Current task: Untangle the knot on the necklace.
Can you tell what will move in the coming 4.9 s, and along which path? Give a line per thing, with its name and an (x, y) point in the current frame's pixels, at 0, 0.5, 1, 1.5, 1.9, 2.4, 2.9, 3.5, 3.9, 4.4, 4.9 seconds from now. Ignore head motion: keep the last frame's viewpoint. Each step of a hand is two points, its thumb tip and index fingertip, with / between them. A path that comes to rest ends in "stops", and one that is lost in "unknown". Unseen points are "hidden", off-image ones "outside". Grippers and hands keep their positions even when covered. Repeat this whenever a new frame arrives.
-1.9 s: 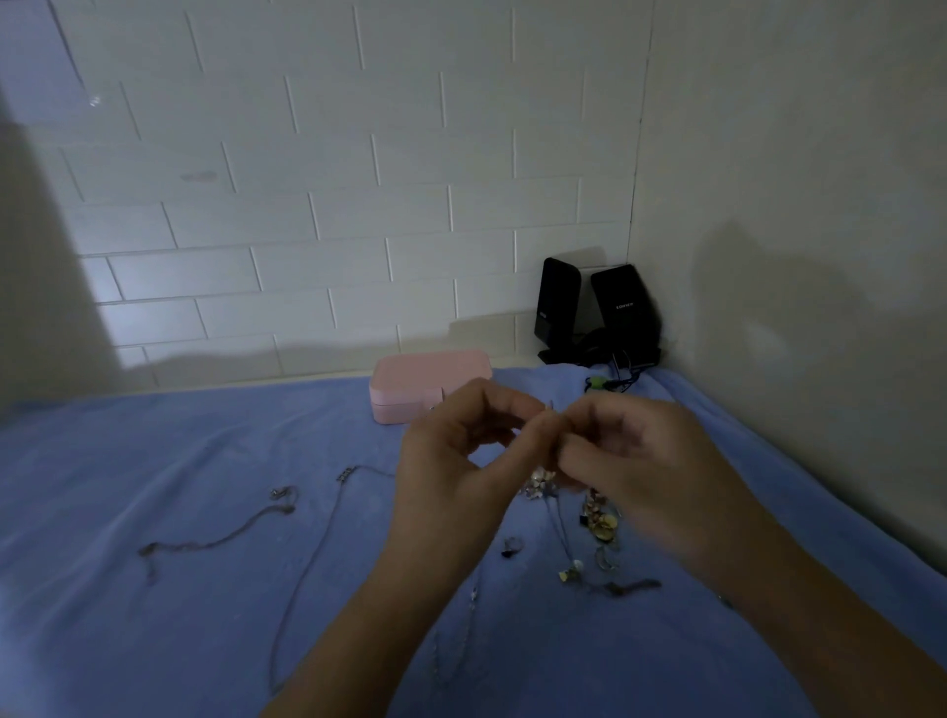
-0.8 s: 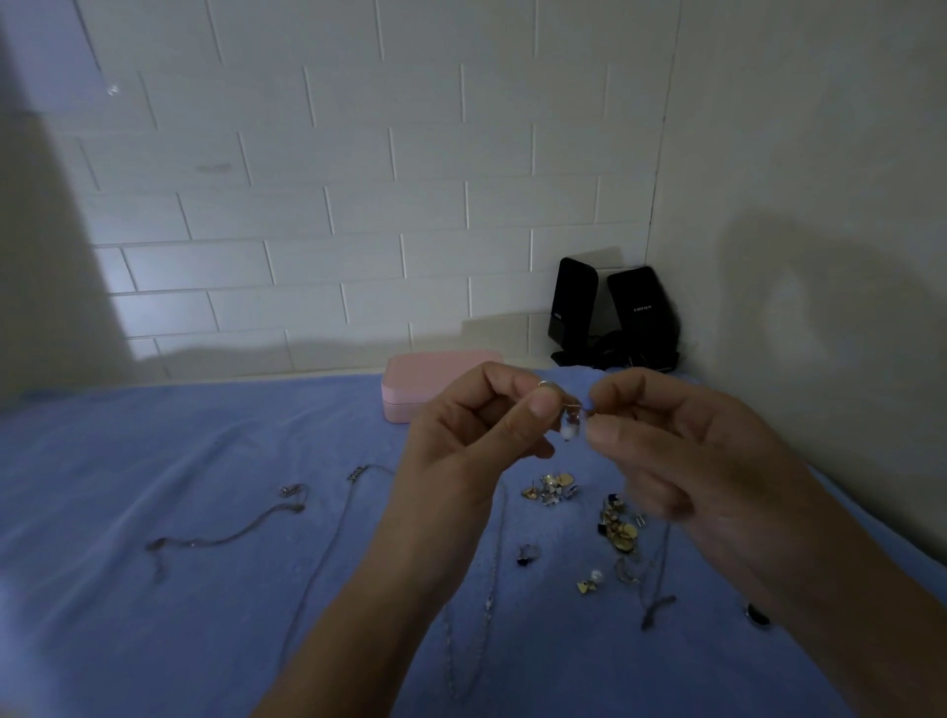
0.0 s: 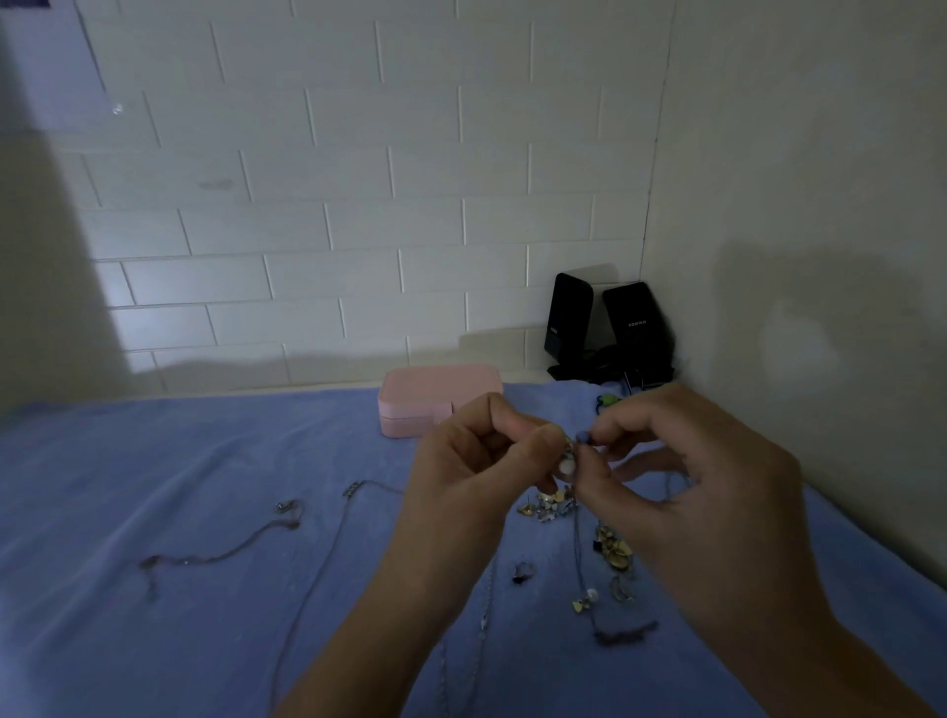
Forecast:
thin silver chain necklace: (579, 555) (572, 547) (560, 550) (576, 563) (565, 571) (552, 571) (556, 578) (583, 587) (615, 631) (620, 645) (616, 642)
pearl drop earring: (567, 460) (568, 448) (557, 457) (559, 487) (562, 476) (548, 468) (543, 470) (537, 472) (538, 457) (556, 460) hidden
left hand: (561, 435)/(555, 464) (563, 437)/(544, 446) (550, 435)/(539, 456) (579, 467)/(567, 460) (573, 485)/(581, 483) (580, 477)/(575, 477) (578, 470)/(571, 470) (579, 487)/(585, 494) (587, 488)/(573, 494) (570, 489)/(579, 489) (578, 452)/(583, 482)
right hand: (580, 441)/(581, 439) (568, 439)/(556, 423) (564, 438)/(559, 448) (586, 463)/(578, 483) (574, 474)/(580, 490) (566, 463)/(564, 472) (559, 503)/(543, 460) (584, 468)/(577, 477) (583, 455)/(584, 466) (581, 466)/(559, 445) (564, 459)/(569, 460)

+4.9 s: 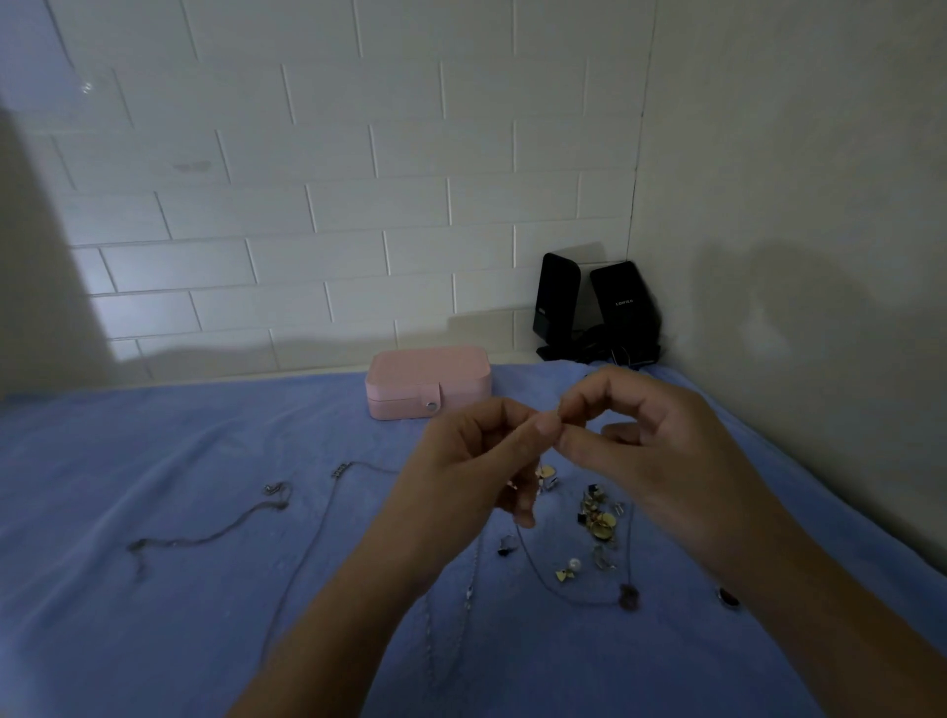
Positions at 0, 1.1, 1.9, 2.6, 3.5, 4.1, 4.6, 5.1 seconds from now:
thin silver chain necklace: (592, 603) (591, 600) (583, 586) (573, 530) (546, 588) (548, 589) (575, 531) (567, 539)
pearl drop earring: hidden (538, 453) (579, 451) (563, 444) (535, 443) (566, 445) (547, 465) (549, 510)
left hand: (555, 422)/(562, 452) (561, 416)/(560, 439) (560, 425)/(567, 427) (556, 418)/(553, 434) (545, 422)/(541, 460) (562, 444)/(562, 447) (555, 471)/(545, 490) (569, 506)/(557, 517)
right hand: (543, 430)/(547, 430) (577, 397)/(563, 401) (586, 401)/(562, 402) (576, 407)/(561, 414) (584, 408)/(566, 425) (571, 407)/(553, 421) (570, 392)/(564, 407) (604, 381)/(595, 404)

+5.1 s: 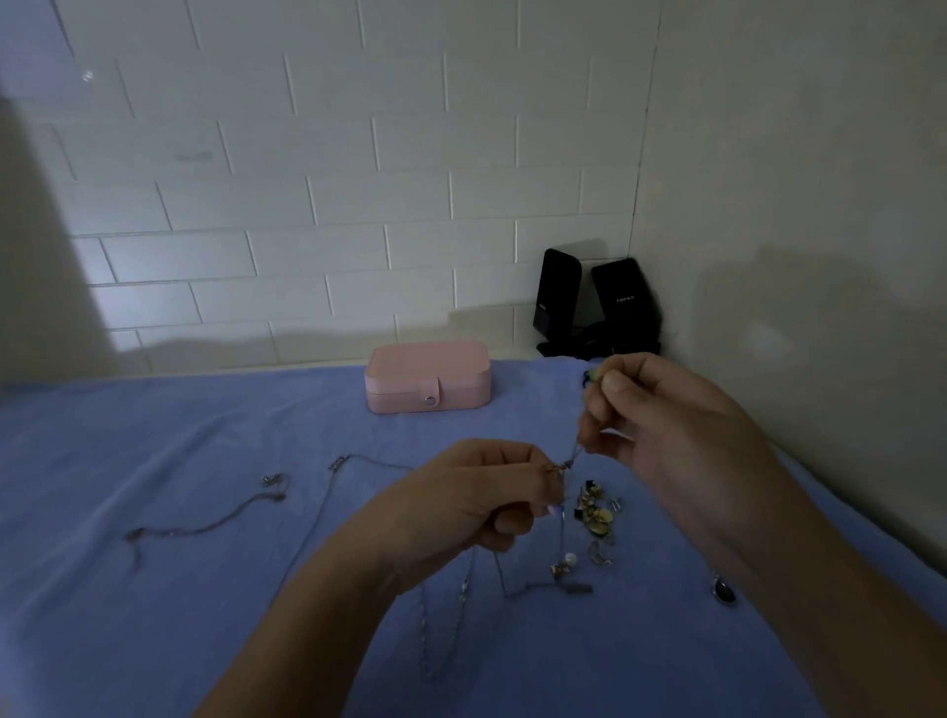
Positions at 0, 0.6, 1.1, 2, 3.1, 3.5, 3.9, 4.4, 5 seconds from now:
thin silver chain necklace: (562, 533) (619, 569) (578, 418) (579, 476) (637, 654) (604, 669) outside (518, 658) (571, 663)
pearl drop earring: (545, 503) (608, 466) (569, 404) hidden outside outside outside (498, 673) (506, 644)
left hand: (565, 500)/(553, 510) (573, 488)/(565, 502) (466, 390)/(418, 414) (572, 536)/(509, 352) (544, 671)/(576, 590) (480, 629)/(512, 620) (489, 620)/(474, 689) (551, 700)/(534, 679) (500, 610)/(545, 673)
right hand: (602, 376)/(593, 399) (598, 414)/(551, 368) (704, 358)/(671, 296) (686, 343)/(590, 391) (659, 507)/(608, 491) (614, 504)/(636, 519) outside (512, 651)/(513, 647) (514, 644)/(506, 627)

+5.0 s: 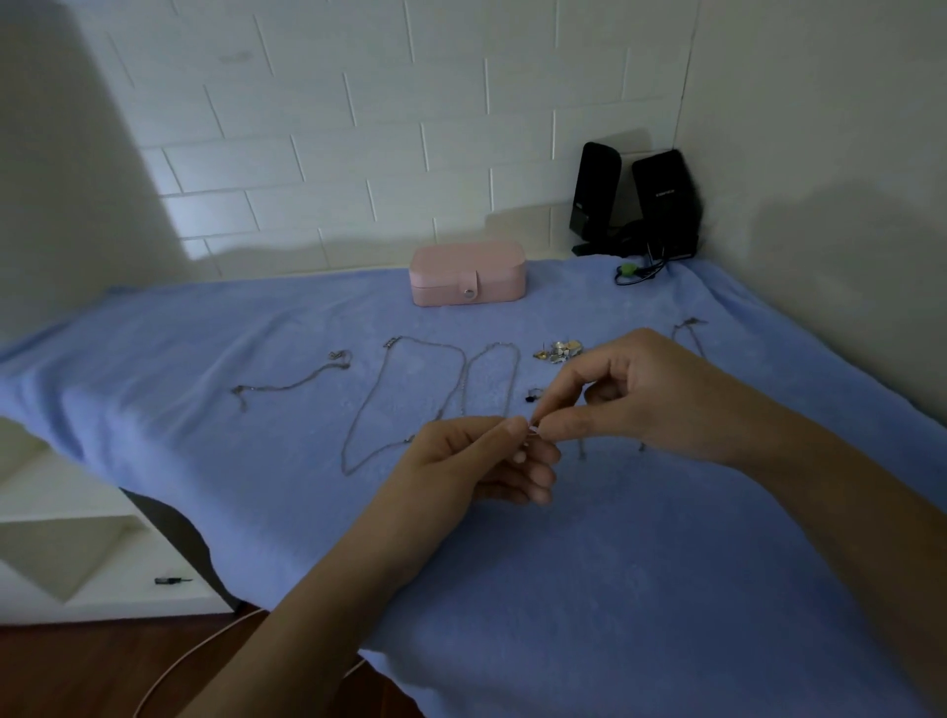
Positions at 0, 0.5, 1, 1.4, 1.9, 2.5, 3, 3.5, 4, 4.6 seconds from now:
thin silver chain necklace: (580, 447) (573, 442) (566, 441) (566, 448) (548, 419) (595, 410) (613, 413) (622, 413) (624, 419) (617, 430)
pearl drop earring: (531, 435) (525, 426) (540, 404) (547, 414) (550, 371) (547, 365) (579, 406) (591, 413) (577, 406) (550, 378)
left hand: (527, 411)/(560, 457) (517, 396)/(565, 445) (527, 377)/(553, 424) (550, 399)/(541, 400) (525, 350)/(523, 354) (517, 341)/(521, 351) (550, 391)/(548, 363) (573, 412)/(598, 404) (567, 378)/(585, 378) (554, 342)/(551, 351)
right hand: (537, 432)/(531, 425) (554, 413)/(523, 389) (552, 389)/(533, 390) (538, 401)/(538, 413) (541, 369)/(523, 377) (566, 371)/(533, 364) (565, 356)/(550, 362) (582, 334)/(575, 336) (582, 347)/(576, 350) (560, 356)/(537, 350)

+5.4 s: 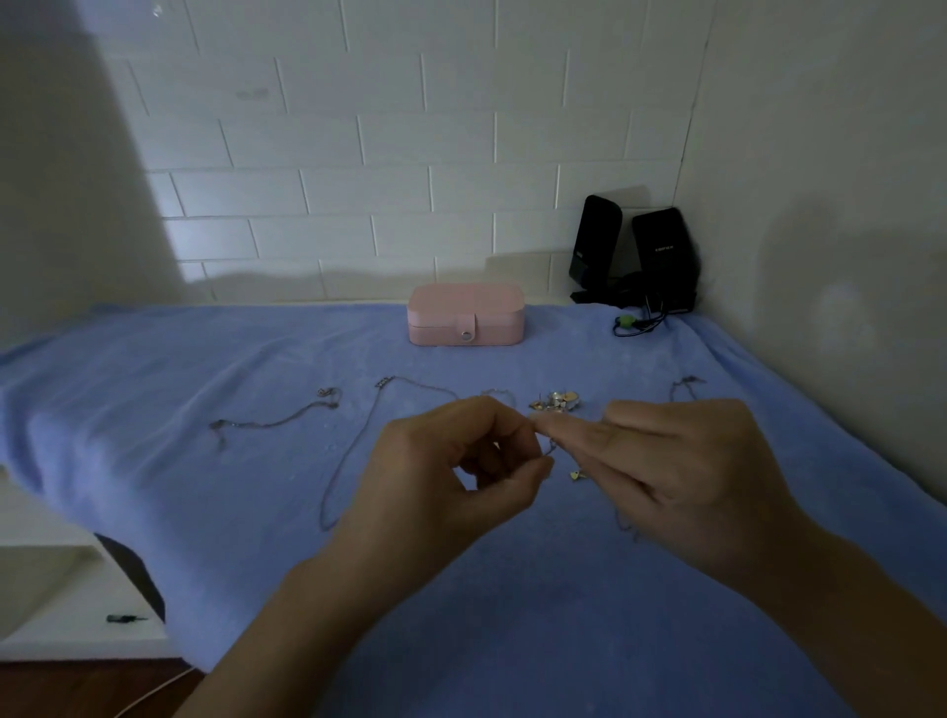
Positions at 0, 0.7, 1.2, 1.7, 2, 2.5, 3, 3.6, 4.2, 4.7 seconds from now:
thin silver chain necklace: (624, 523) (617, 502) (606, 512) (631, 517) (661, 488) (658, 463) (665, 353) (683, 580) (698, 578) (698, 578)
pearl drop earring: (550, 447) (562, 431) (417, 373) (456, 431) (502, 405) hidden hidden (513, 387) stops
left hand: (550, 466)/(536, 462) (564, 419)/(556, 411) (412, 354)/(410, 358) (441, 409)/(448, 421) (496, 377)/(496, 384) (678, 336)/(671, 429) (524, 373)/(545, 402) (534, 546)/(524, 570) (407, 382)/(397, 388) (335, 391)/(321, 384)
right hand: (565, 426)/(538, 411) (577, 405)/(552, 375) (617, 383)/(600, 426) (668, 411)/(646, 436) (676, 354)/(654, 382) (674, 310)/(665, 324) (846, 333)/(827, 341) (822, 566)/(840, 583) (554, 332)/(564, 312) (454, 351)/(443, 291)

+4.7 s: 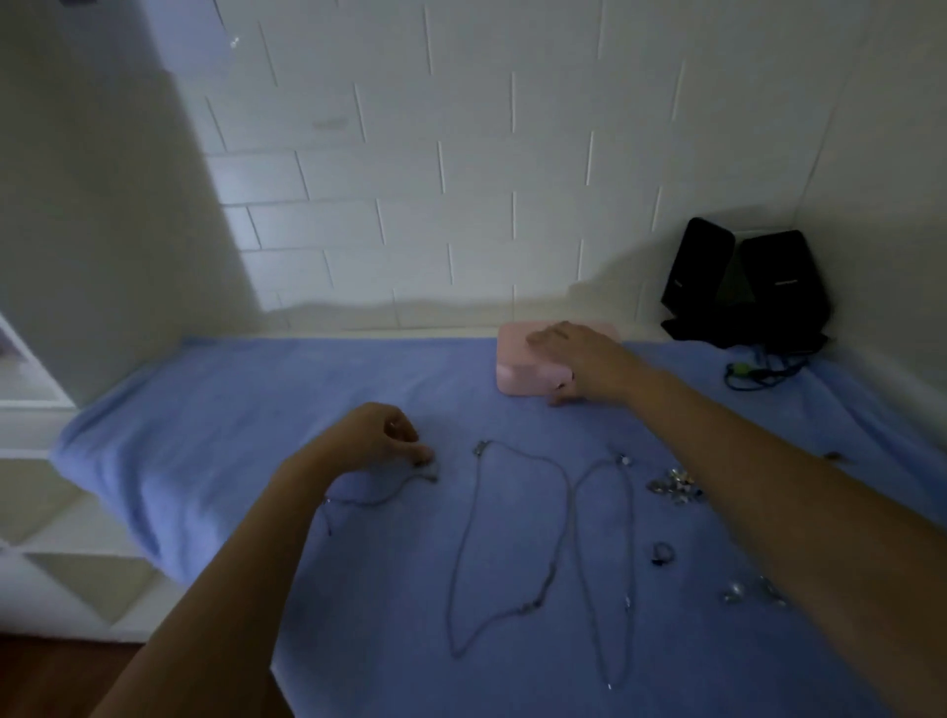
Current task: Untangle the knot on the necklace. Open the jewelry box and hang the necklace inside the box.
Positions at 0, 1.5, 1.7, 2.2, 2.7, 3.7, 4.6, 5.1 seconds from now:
pink jewelry box: (547, 360) (548, 354) (548, 356) (555, 354) (577, 375) (557, 400) (586, 454) (586, 454)
left hand: (429, 456)/(413, 446) (529, 394)/(514, 335) (535, 390)/(523, 336) (521, 322)/(524, 343) (508, 365)/(527, 356) (505, 384)/(504, 391) (589, 673)/(599, 684) (698, 666)/(717, 597)
right hand: (548, 407)/(533, 337) (536, 389)/(526, 359) (533, 373)/(531, 355) (562, 311)/(567, 318) (598, 229)/(592, 247) (646, 361)/(671, 373) outside (749, 633)/(729, 639)

